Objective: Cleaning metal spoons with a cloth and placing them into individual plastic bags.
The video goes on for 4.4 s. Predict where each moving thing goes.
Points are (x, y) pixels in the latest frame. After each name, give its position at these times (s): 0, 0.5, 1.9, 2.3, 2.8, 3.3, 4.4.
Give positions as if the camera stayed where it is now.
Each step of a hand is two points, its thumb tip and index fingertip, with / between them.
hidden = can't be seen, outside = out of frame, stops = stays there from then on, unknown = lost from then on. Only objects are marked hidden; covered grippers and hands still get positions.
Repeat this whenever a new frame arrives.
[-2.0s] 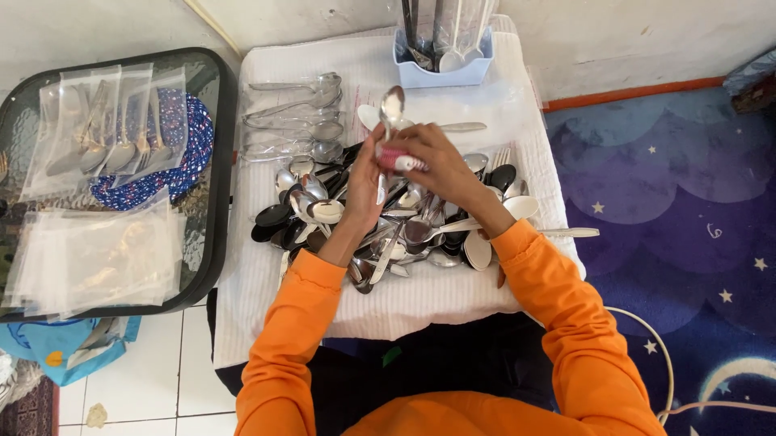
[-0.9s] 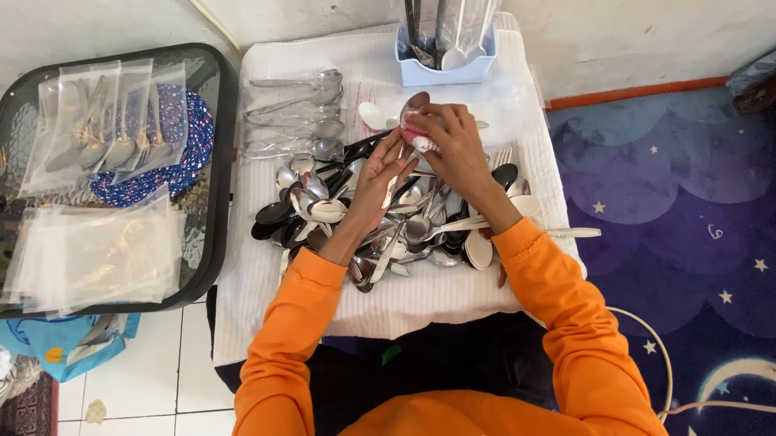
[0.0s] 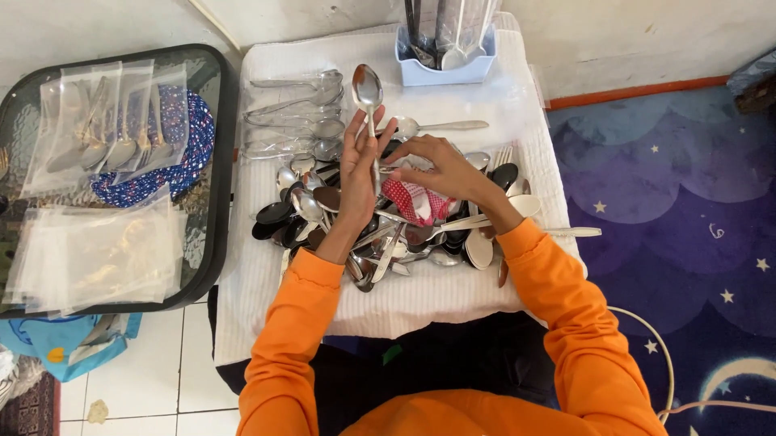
metal spoon: (371, 122) (402, 95) (429, 99) (487, 49) (468, 55) (430, 89) (455, 85)
clear plastic bag with a spoon inside: (439, 124) (439, 124) (429, 122) (411, 92) (423, 94) (429, 138) (408, 176)
left hand: (374, 139)/(364, 108) (383, 143)/(377, 111) (391, 117)/(385, 123) (341, 103)/(336, 104) (355, 115)/(352, 119) (320, 108)/(371, 117) (396, 134)/(397, 127)
right hand: (394, 177)/(390, 164) (399, 154)/(397, 143) (457, 122)/(440, 119) (479, 105)/(466, 79) (459, 96)/(450, 87) (446, 107)/(434, 124) (494, 84)/(483, 83)

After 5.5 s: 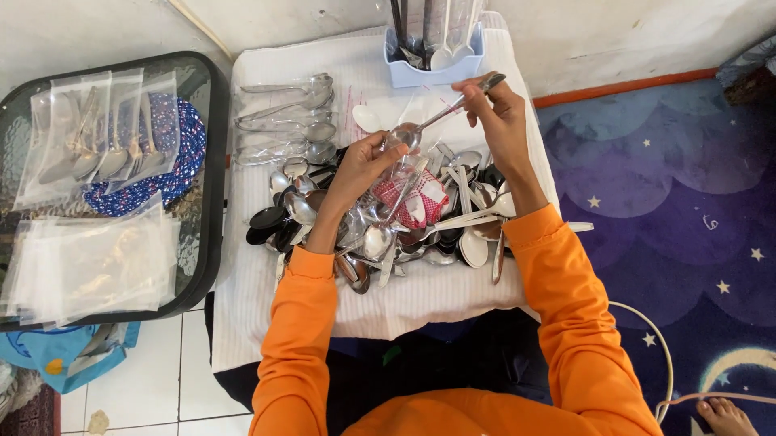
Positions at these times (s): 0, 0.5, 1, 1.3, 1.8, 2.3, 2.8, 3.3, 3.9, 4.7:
metal spoon: (441, 115) (431, 125) (404, 150) (382, 159) (366, 173) (372, 180) (377, 176) (374, 179) (367, 178) (357, 175)
clear plastic bag with a spoon inside: (400, 182) (400, 185) (397, 183) (392, 181) (386, 167) (389, 167) (394, 170) (392, 175) (385, 174) (371, 169)
left hand: (404, 151)/(406, 144) (411, 166)/(413, 147) (408, 170)/(411, 148) (397, 151)/(397, 128) (370, 122)/(373, 107) (366, 123)/(375, 116) (358, 122)/(375, 119) (369, 125)/(379, 122) (362, 125)/(372, 120) (362, 117)/(361, 116)
right hand: (467, 90)/(457, 90) (469, 84)/(467, 56) (434, 115)/(440, 117) (447, 95)/(425, 82) (404, 150)/(400, 125) (415, 137)/(402, 122) (419, 135)/(409, 91) (422, 116)/(418, 105) (429, 119)/(415, 110) (412, 132)/(403, 130)

